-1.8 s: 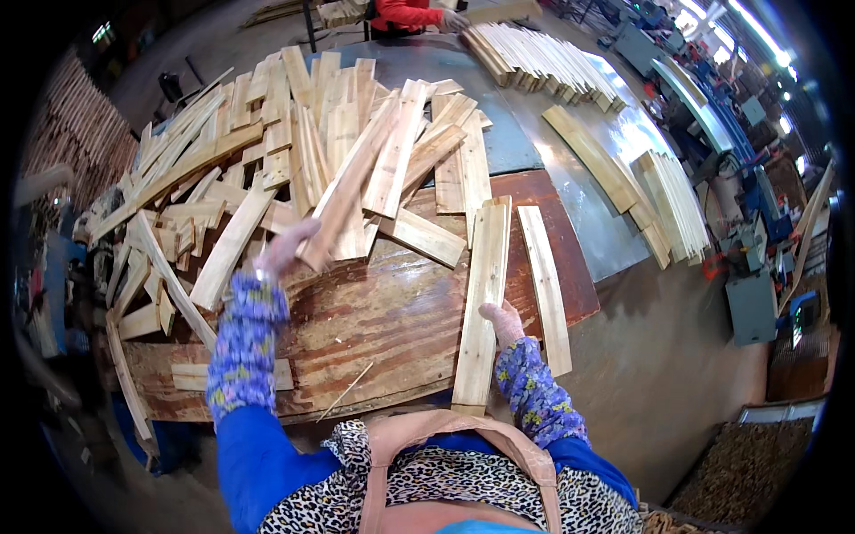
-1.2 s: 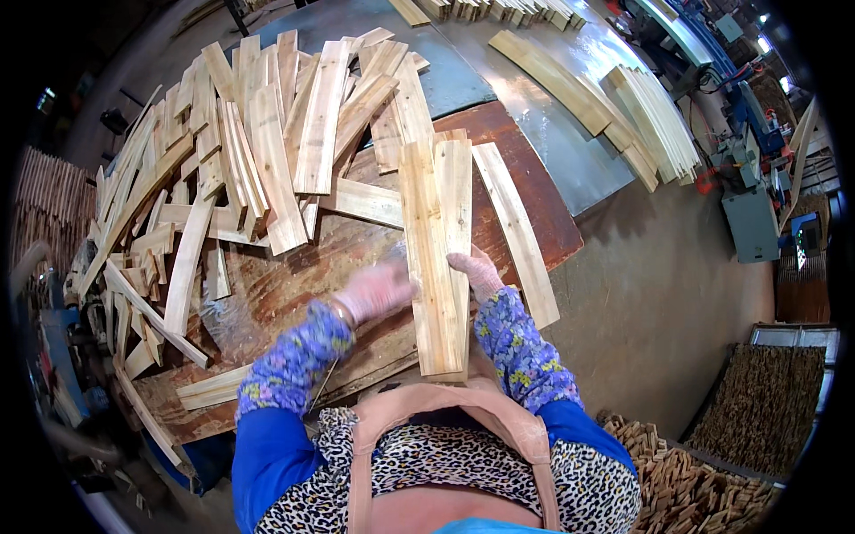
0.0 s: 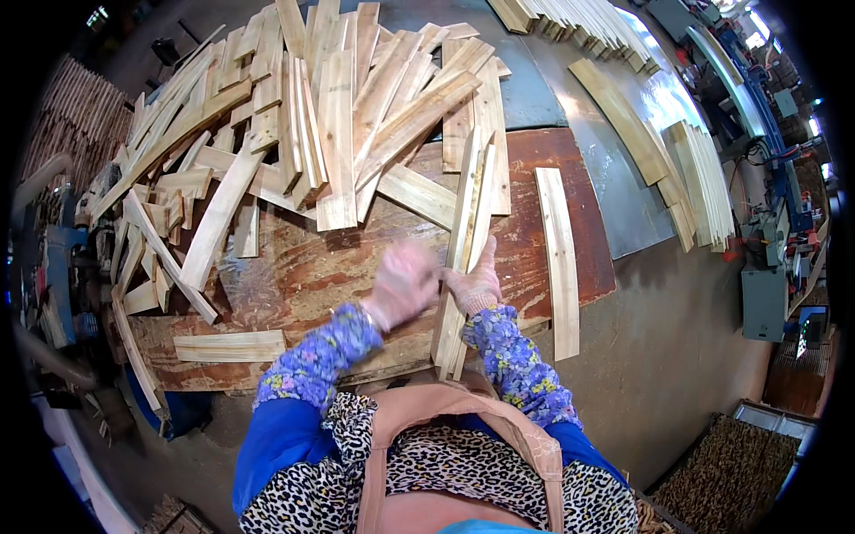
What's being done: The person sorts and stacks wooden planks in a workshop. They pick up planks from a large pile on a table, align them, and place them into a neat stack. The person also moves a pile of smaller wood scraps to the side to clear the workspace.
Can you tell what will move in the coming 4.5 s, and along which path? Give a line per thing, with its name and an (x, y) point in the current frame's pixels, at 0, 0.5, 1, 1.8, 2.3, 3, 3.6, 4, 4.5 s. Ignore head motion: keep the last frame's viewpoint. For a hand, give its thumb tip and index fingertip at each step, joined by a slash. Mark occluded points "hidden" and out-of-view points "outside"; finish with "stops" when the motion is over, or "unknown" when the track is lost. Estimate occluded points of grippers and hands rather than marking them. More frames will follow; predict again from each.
bundle of pale wooden planks: (465, 251) (498, 267) (495, 258) (489, 259) (487, 261) (479, 267) (508, 243) (513, 239) (506, 243)
pinkish wooden plank: (335, 140) (311, 141) (481, 246) hidden hidden hidden hidden hidden hidden
red-streaked wooden plank: (379, 93) (379, 93) (379, 93) (346, 152) (161, 336) (207, 357) (215, 374) (185, 360) (203, 371)
left hand: (434, 282)/(429, 252) (300, 206)/(297, 179) (457, 338)/(456, 312) (327, 230)/(335, 206) (234, 384)/(236, 344) (265, 336)/(232, 355) (239, 386)/(237, 380) (210, 368)/(201, 381) (254, 355)/(235, 352)
right hand: (446, 274)/(495, 243) (493, 290)/(524, 263) (475, 271)/(523, 257) (477, 272)/(528, 251) (484, 265)/(532, 245) (482, 264)/(515, 239) (503, 263)/(544, 233) (508, 261)/(550, 235) (499, 265)/(545, 236)

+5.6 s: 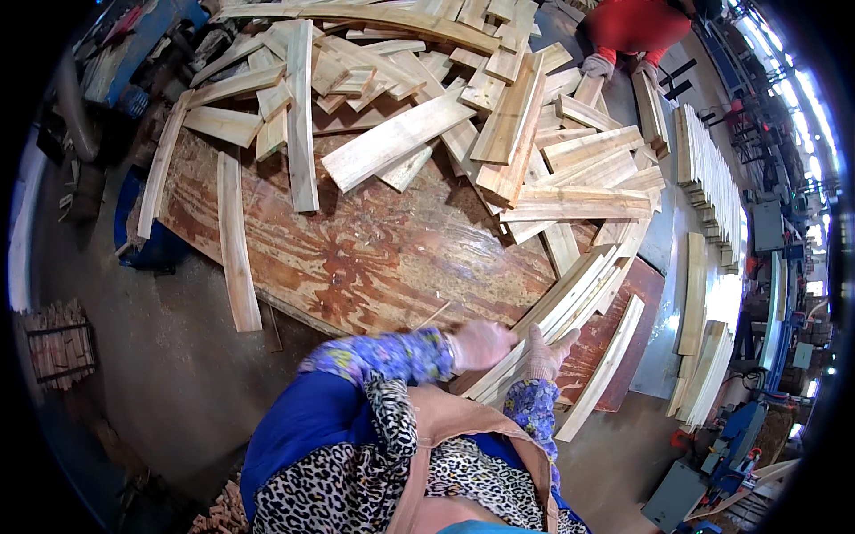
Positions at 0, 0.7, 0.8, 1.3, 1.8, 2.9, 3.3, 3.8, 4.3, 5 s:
bundle of pale wooden planks: (554, 320) (561, 335) (561, 335) (561, 335) (561, 335) (561, 335) (550, 340) (545, 343) (528, 339) (528, 339)
wide pale plank: (398, 139) (435, 276) (459, 298) (563, 362) hidden hidden hidden hidden hidden hidden
long pale plank: (301, 115) (301, 115) (301, 115) (309, 107) (413, 168) (587, 374) (558, 355) hidden hidden hidden
light wooden plank: hidden hidden hidden hidden hidden (279, 136) (510, 303) hidden hidden hidden
yellowish wooden plank: hidden hidden hidden hidden hidden (328, 209) (328, 209) (310, 194) (362, 318) (551, 328)
left hand: (505, 350)/(505, 342) (396, 353)/(417, 335) (428, 374)/(440, 349) (343, 194)/(303, 171) (386, 276)/(388, 265) (323, 289)/(323, 284) (430, 388)/(414, 374) (333, 199)/(287, 199) (351, 263)/(340, 254) (279, 146)/(239, 155)
right hand: (533, 332)/(578, 332) (483, 304)/(510, 278) (459, 300)/(466, 278) (568, 365)/(580, 355) (416, 224)/(421, 214) (565, 380)/(572, 377) (537, 353)/(548, 348) (559, 371)/(551, 366) (603, 366)/(617, 369) (540, 355)/(547, 346)

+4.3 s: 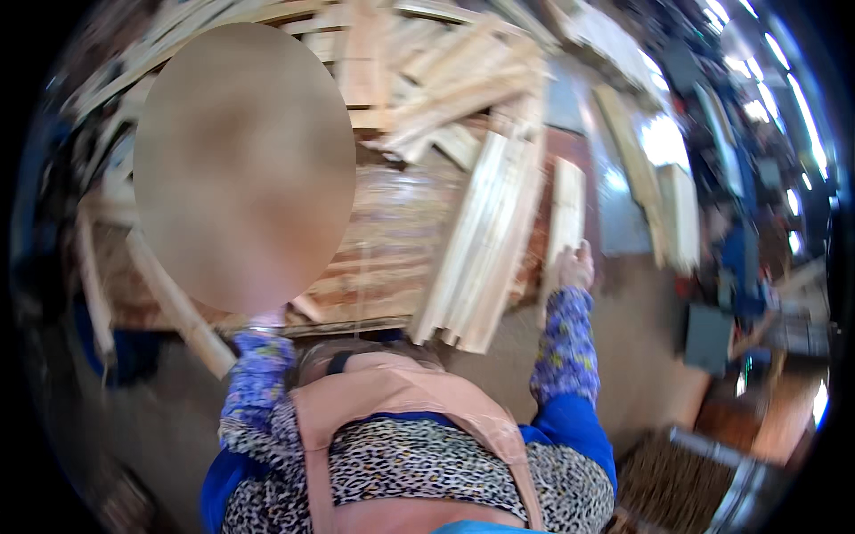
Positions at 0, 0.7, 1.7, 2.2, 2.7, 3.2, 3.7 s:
bundle of pale wooden planks: (481, 243) (481, 243) (469, 235) (461, 231) (465, 236) (601, 175) (500, 317)
yellowish wooden plank: (302, 304) (481, 226) (566, 244) stops
pale wooden slat: hidden (110, 213) (185, 200) (451, 220) hidden hidden hidden
left hand: (273, 261)/(262, 259) (171, 195)/(144, 223) (226, 289)/(213, 266) (395, 319)/(394, 280) (447, 238)/(433, 229) (530, 213)/(533, 137) (472, 302)/(478, 267)
right hand: (565, 245)/(581, 242) (487, 258)/(491, 246) (502, 242)/(501, 245) (494, 259)/(516, 258) (503, 237)/(496, 235) (579, 228)/(593, 211) (528, 362)/(541, 351)

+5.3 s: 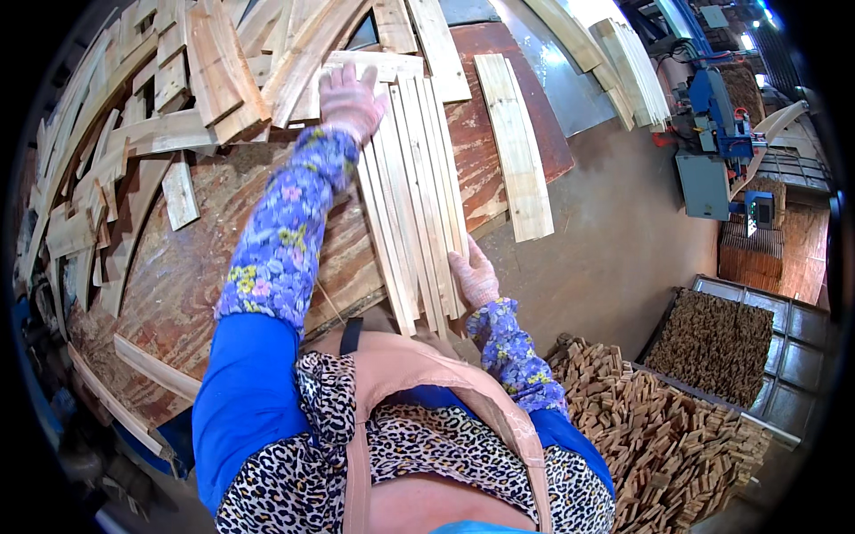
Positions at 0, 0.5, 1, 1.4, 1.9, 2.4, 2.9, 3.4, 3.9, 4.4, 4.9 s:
pale knotted plank: hidden hidden (401, 122) (512, 123) (465, 158) (517, 144) (508, 138) stops
reddish wooden plank: (211, 64) (211, 64) (211, 64) (211, 64) (211, 64) (211, 51) (209, 97) (272, 147) (340, 197) hidden hidden
tan wooden plank: hidden hidden hidden hidden hidden hidden hidden (324, 159) (462, 172) (515, 161) (483, 179)
left hand: (385, 96)/(368, 71) (378, 83)/(372, 86) (427, 50)/(405, 24) (514, 57)/(513, 60) (428, 168)/(430, 179) (266, 70)/(226, 56) (217, 126)/(210, 107) (299, 269)/(290, 215) (385, 316)/(368, 266) (273, 148)/(231, 120) (244, 122)/(217, 102)
right hand: (450, 254)/(459, 234) (449, 252)/(458, 236) (453, 238)/(465, 210) (462, 189)/(429, 169) (443, 182)/(430, 161) (522, 162)/(537, 141) (441, 130)/(452, 107) (369, 157)/(373, 145) (476, 197)/(480, 187) (519, 169)/(488, 167) (496, 192)/(484, 192)

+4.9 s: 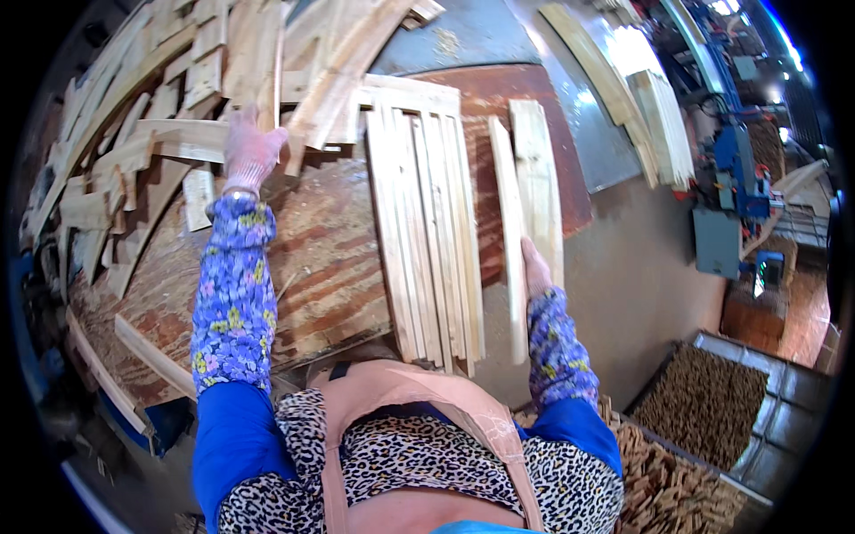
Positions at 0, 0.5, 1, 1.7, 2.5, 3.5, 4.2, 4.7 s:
tan wooden plank: (509, 238) (484, 226) stops
orange-tinted wooden plank: (265, 80) (414, 164) (527, 201) (529, 202) (399, 175) (148, 347) stops
long tan plank: (345, 69) (345, 69) (366, 56) (337, 194) (392, 248) hidden hidden hidden
broad beige plank: (184, 139) (184, 139) (184, 139) (184, 139) (184, 139) (184, 139) (274, 239) (352, 238)
pale wooden plank: hidden hidden hidden hidden hidden (333, 73) (333, 73) (332, 52)
left hand: (284, 133)/(259, 106) (357, 259)/(393, 219) (357, 134)/(342, 99) (343, 309)/(334, 265) (353, 276)/(350, 257) (205, 254)/(198, 249) (361, 311)/(359, 306) (353, 102)/(322, 91)
right hand: (519, 247)/(507, 243) (478, 199)/(473, 190) (526, 206)/(539, 198) (538, 202)/(536, 193) (439, 169)/(442, 151) (355, 287)/(350, 258) (332, 280)/(365, 224) (385, 274)/(401, 255)

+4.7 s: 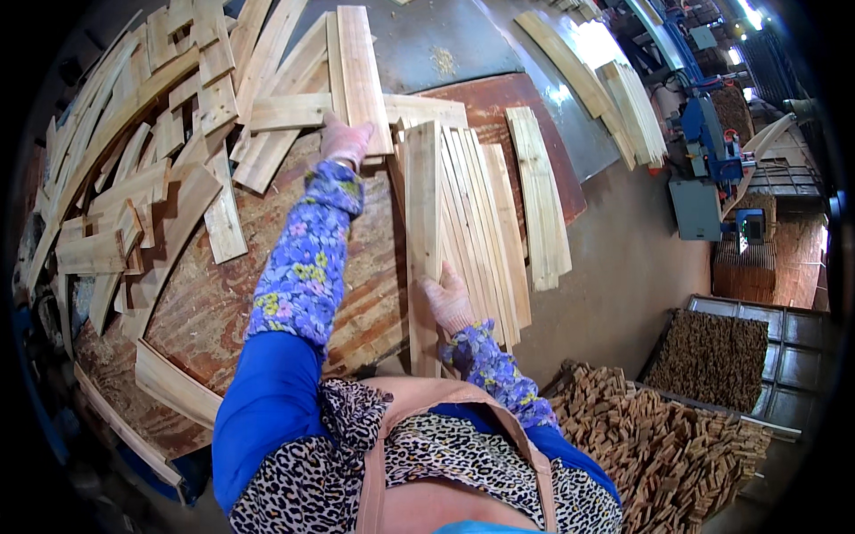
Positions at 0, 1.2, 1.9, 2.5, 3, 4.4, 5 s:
bundle of pale wooden planks: (470, 234) (470, 234) (470, 234) (470, 234) (445, 247) (428, 234) (428, 234)
pale pink plank: (363, 80) (340, 221) (401, 214) hidden hidden hidden hidden
pale wooden plank: (337, 77) (293, 212) (381, 221) (381, 235) hidden hidden hidden
whitish wooden plank: (387, 109) (387, 109) (343, 120) (290, 162) (378, 223) hidden hidden
cream wooden plank: hidden (293, 75) (293, 75) (293, 75) (293, 75) (271, 88) (257, 230)
left hand: (364, 125)/(329, 116) (273, 287)/(319, 261) (310, 155)/(298, 119) (279, 212)/(293, 228) (408, 332)/(387, 315) (285, 149)/(268, 140) (303, 289)/(314, 287)
right hand: (419, 282)/(428, 263) (359, 258)/(356, 250) (391, 291)/(394, 270) (389, 306)/(395, 279) (389, 309)/(403, 267) (405, 317)/(420, 289) (333, 258)/(326, 255)

